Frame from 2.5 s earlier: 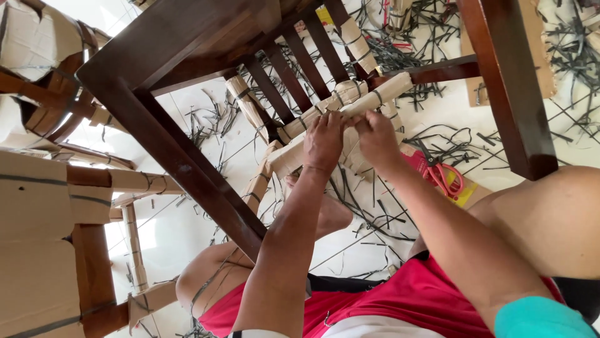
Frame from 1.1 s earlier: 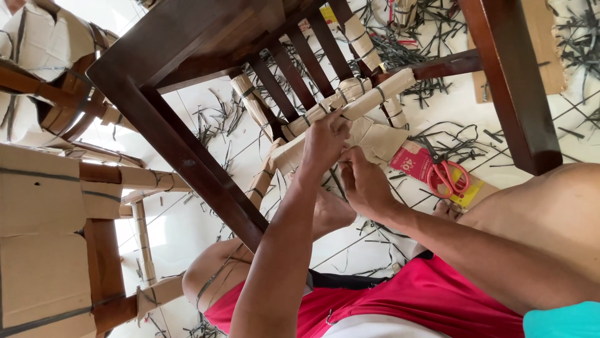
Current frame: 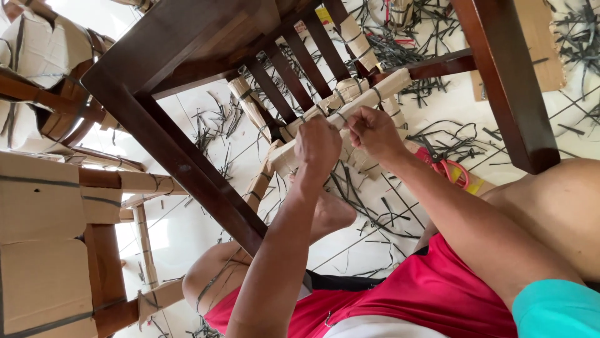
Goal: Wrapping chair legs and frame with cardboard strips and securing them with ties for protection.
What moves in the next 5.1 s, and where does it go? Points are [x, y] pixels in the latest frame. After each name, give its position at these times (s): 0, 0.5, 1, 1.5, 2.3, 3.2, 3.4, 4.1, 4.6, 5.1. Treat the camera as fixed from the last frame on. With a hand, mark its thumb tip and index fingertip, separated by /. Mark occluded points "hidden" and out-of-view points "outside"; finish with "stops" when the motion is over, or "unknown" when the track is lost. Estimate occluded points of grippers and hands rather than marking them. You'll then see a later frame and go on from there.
left hand: [329, 128]/[326, 128] [334, 133]/[335, 140] [337, 131]/[340, 134] [336, 126]/[337, 119] [331, 118]/[331, 114] [333, 116]/[328, 114] [327, 111]/[326, 125] [334, 125]/[342, 116] [340, 121]/[345, 120] [341, 118]/[340, 116]
right hand: [348, 119]/[348, 129] [352, 130]/[345, 135] [356, 132]/[341, 124] [353, 138]/[343, 135] [363, 125]/[365, 133] [353, 130]/[349, 137] [350, 130]/[346, 138] [356, 120]/[355, 127] [356, 122]/[344, 121] [353, 128]/[348, 119]

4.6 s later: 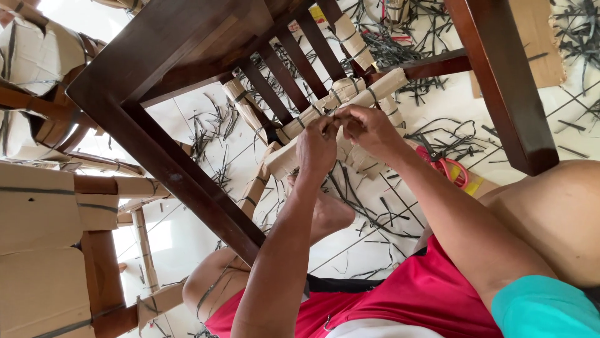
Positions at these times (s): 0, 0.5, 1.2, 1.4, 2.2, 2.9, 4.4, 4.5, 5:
left hand: [332, 123]/[337, 122] [332, 120]/[332, 118] [331, 120]/[331, 118] [332, 121]/[332, 120] [325, 132]/[331, 125] [323, 125]/[329, 124] [328, 117]/[322, 112] [325, 118]/[326, 113] [321, 118]/[319, 113]

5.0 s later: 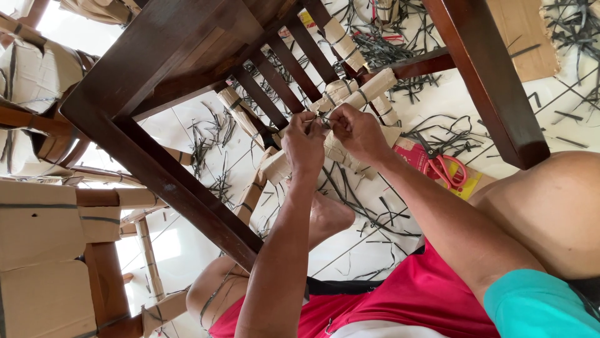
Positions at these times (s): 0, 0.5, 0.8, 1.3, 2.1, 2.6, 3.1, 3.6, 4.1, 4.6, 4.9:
left hand: [316, 120]/[313, 115] [328, 132]/[328, 130] [325, 131]/[325, 134] [335, 146]/[345, 140] [327, 128]/[331, 128] [333, 131]/[337, 130] [331, 128]/[330, 129] [331, 125]/[333, 121] [328, 131]/[330, 129] [327, 136]/[327, 118] [324, 138]/[321, 118]
right hand: [331, 126]/[330, 123] [332, 126]/[327, 136] [334, 132]/[333, 139] [342, 136]/[343, 137] [342, 139]/[341, 138] [344, 124]/[337, 116] [338, 133]/[336, 129] [337, 130]/[336, 129] [337, 129]/[333, 128] [337, 128]/[332, 125] [337, 126]/[335, 129]

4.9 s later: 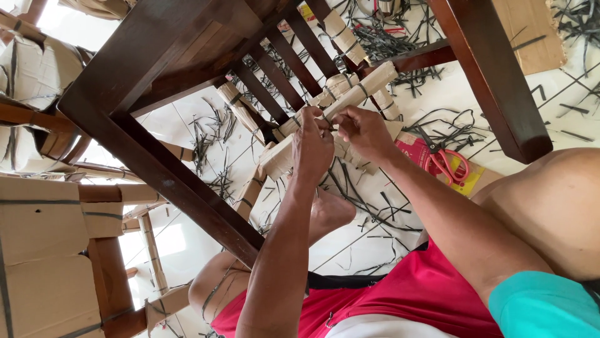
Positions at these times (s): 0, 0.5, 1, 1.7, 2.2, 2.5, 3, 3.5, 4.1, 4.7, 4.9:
red-handled scissors: [445, 162] [445, 162] [445, 162] [445, 162] [439, 155] [436, 152] [419, 152] [382, 177] [338, 168] [328, 163] [334, 161]
black plastic tie strip: [331, 124] [330, 124] [331, 121] [332, 112] [340, 112] [339, 112] [337, 113] [335, 117] [322, 120] [324, 118] [326, 116]
left hand: [325, 134]/[321, 113] [327, 134]/[322, 117] [323, 151]/[326, 150] [350, 136]/[348, 140] [334, 106]/[350, 117] [348, 114]/[353, 114] [340, 108]/[360, 112] [336, 124]/[348, 130] [325, 137]/[332, 143] [329, 139]/[336, 141] [330, 140]/[335, 144]
right hand: [337, 121]/[336, 124] [338, 124]/[341, 126] [350, 116]/[352, 116] [402, 133]/[402, 139] [436, 166]/[447, 152] [442, 162]/[453, 146] [429, 163]/[439, 145] [400, 185]/[407, 163] [373, 181]/[368, 145] [356, 166]/[353, 142] [358, 168]/[355, 139]

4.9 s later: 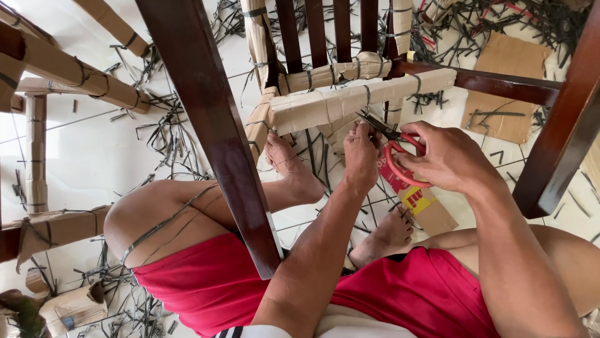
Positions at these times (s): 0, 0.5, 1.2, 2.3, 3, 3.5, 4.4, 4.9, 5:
red-handled scissors: [398, 148] [401, 148] [401, 170] [413, 177] stops
black plastic tie strip: [366, 128] [366, 138] [378, 151] [391, 119] [340, 135] [315, 127] [319, 120] [324, 122] [318, 122]
left hand: [366, 124]/[371, 131] [363, 132]/[370, 144] [373, 147]/[387, 157] [340, 125]/[327, 111] [309, 124]/[306, 116] [311, 131]/[302, 122] [315, 93]/[313, 101] [312, 115]/[309, 122] [309, 119]/[309, 127]
right hand: [404, 164]/[405, 135] [404, 156]/[409, 134] [410, 169]/[407, 171] [397, 131]/[384, 142] [360, 146]/[347, 159] [320, 128]/[317, 136] [332, 127]/[334, 141] [335, 132]/[326, 136] [334, 127]/[328, 132]

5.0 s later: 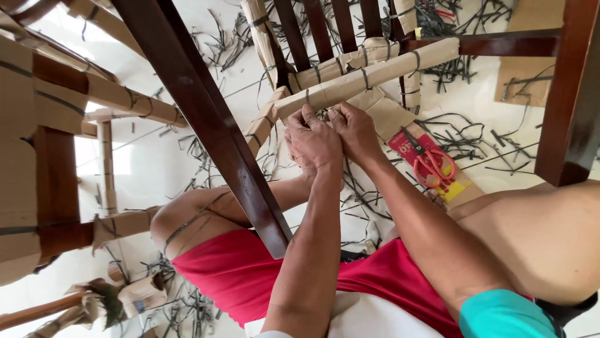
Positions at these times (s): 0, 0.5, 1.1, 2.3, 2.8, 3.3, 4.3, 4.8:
black plastic tie strip: [317, 110] [311, 104] [315, 99] [324, 106] [326, 106] stops
left hand: [307, 108]/[309, 116] [313, 112]/[319, 115] [313, 108]/[324, 117] [325, 111]/[327, 118] [327, 116]/[329, 116] [328, 116]/[326, 115] [321, 115]/[319, 119] [323, 115]/[324, 118]

